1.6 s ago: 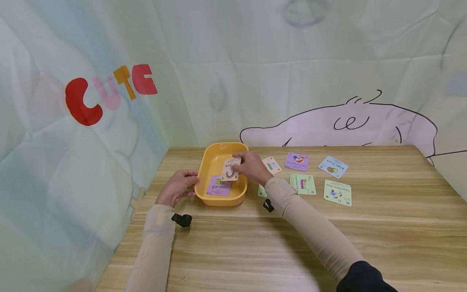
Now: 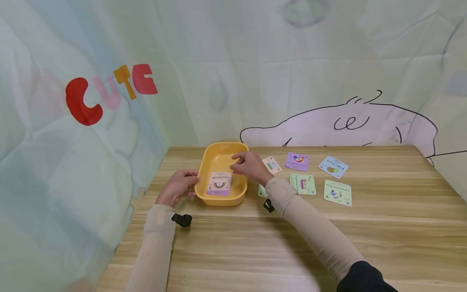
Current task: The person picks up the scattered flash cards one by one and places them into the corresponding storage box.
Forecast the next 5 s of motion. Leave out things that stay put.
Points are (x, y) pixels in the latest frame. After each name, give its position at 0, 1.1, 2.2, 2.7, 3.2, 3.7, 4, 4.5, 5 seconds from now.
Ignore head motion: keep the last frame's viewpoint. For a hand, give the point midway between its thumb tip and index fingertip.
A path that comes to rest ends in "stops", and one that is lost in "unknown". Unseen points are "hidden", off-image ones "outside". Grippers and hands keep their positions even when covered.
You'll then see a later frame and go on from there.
right hand: (223, 163) (229, 163) (259, 162) (276, 163) (294, 169) (312, 175) (320, 177) (325, 180) (326, 183)

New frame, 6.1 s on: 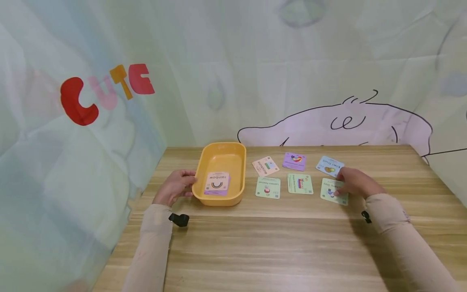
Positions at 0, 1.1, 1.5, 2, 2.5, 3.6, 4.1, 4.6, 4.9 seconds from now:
green Teachers' Day flash card: (334, 191) (334, 190) (333, 190) (332, 189) (332, 188) (333, 183) (331, 178) (328, 175) (323, 172)
right hand: (326, 186) (322, 185) (323, 184) (321, 182) (322, 181) (322, 175) (322, 170) (319, 167) (314, 164)

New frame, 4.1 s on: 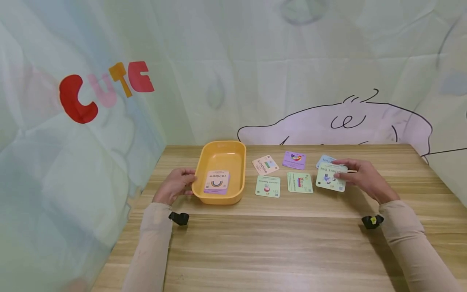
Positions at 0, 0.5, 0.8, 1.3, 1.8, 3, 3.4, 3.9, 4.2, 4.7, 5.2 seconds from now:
green Teachers' Day flash card: (331, 178) (328, 175) (323, 171) (313, 169) (305, 167) (291, 166) (287, 167) (281, 168) (279, 168) (275, 168) (269, 168)
right hand: (322, 169) (319, 166) (314, 163) (304, 161) (296, 160) (282, 159) (278, 159) (272, 160) (270, 160) (266, 161) (260, 160)

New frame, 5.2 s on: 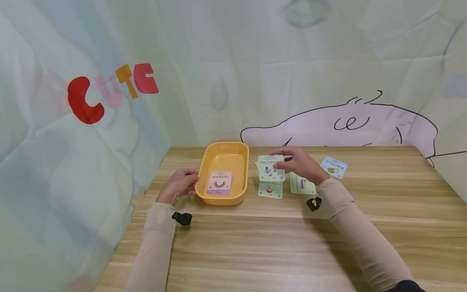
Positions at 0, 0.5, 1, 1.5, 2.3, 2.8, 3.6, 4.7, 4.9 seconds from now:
green Teachers' Day flash card: (271, 169) (268, 168) (265, 167) (261, 166) (252, 167) (249, 167) (243, 167) (238, 167) (237, 168)
right hand: (262, 161) (259, 160) (256, 159) (251, 159) (243, 159) (240, 159) (234, 160) (229, 160) (228, 160)

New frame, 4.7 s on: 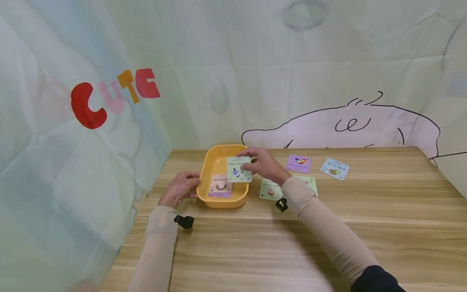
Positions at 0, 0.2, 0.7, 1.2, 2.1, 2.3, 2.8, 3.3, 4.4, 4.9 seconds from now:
green Teachers' Day flash card: (239, 170) (238, 170) (236, 171) (234, 171) (231, 172) (231, 172) (229, 173) stops
right hand: (230, 163) (229, 163) (227, 164) (225, 165) (222, 165) (221, 166) (221, 166) stops

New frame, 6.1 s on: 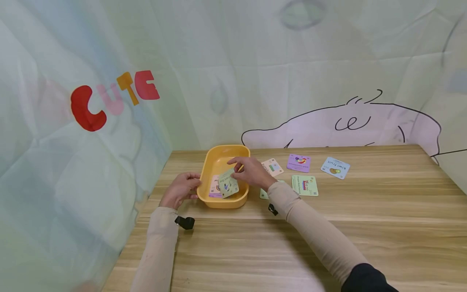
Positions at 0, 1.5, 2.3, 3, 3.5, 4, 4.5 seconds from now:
green Teachers' Day flash card: (228, 184) (222, 192) stops
right hand: (221, 170) (222, 168) (237, 164) (262, 162) (278, 161) (296, 161) (308, 159)

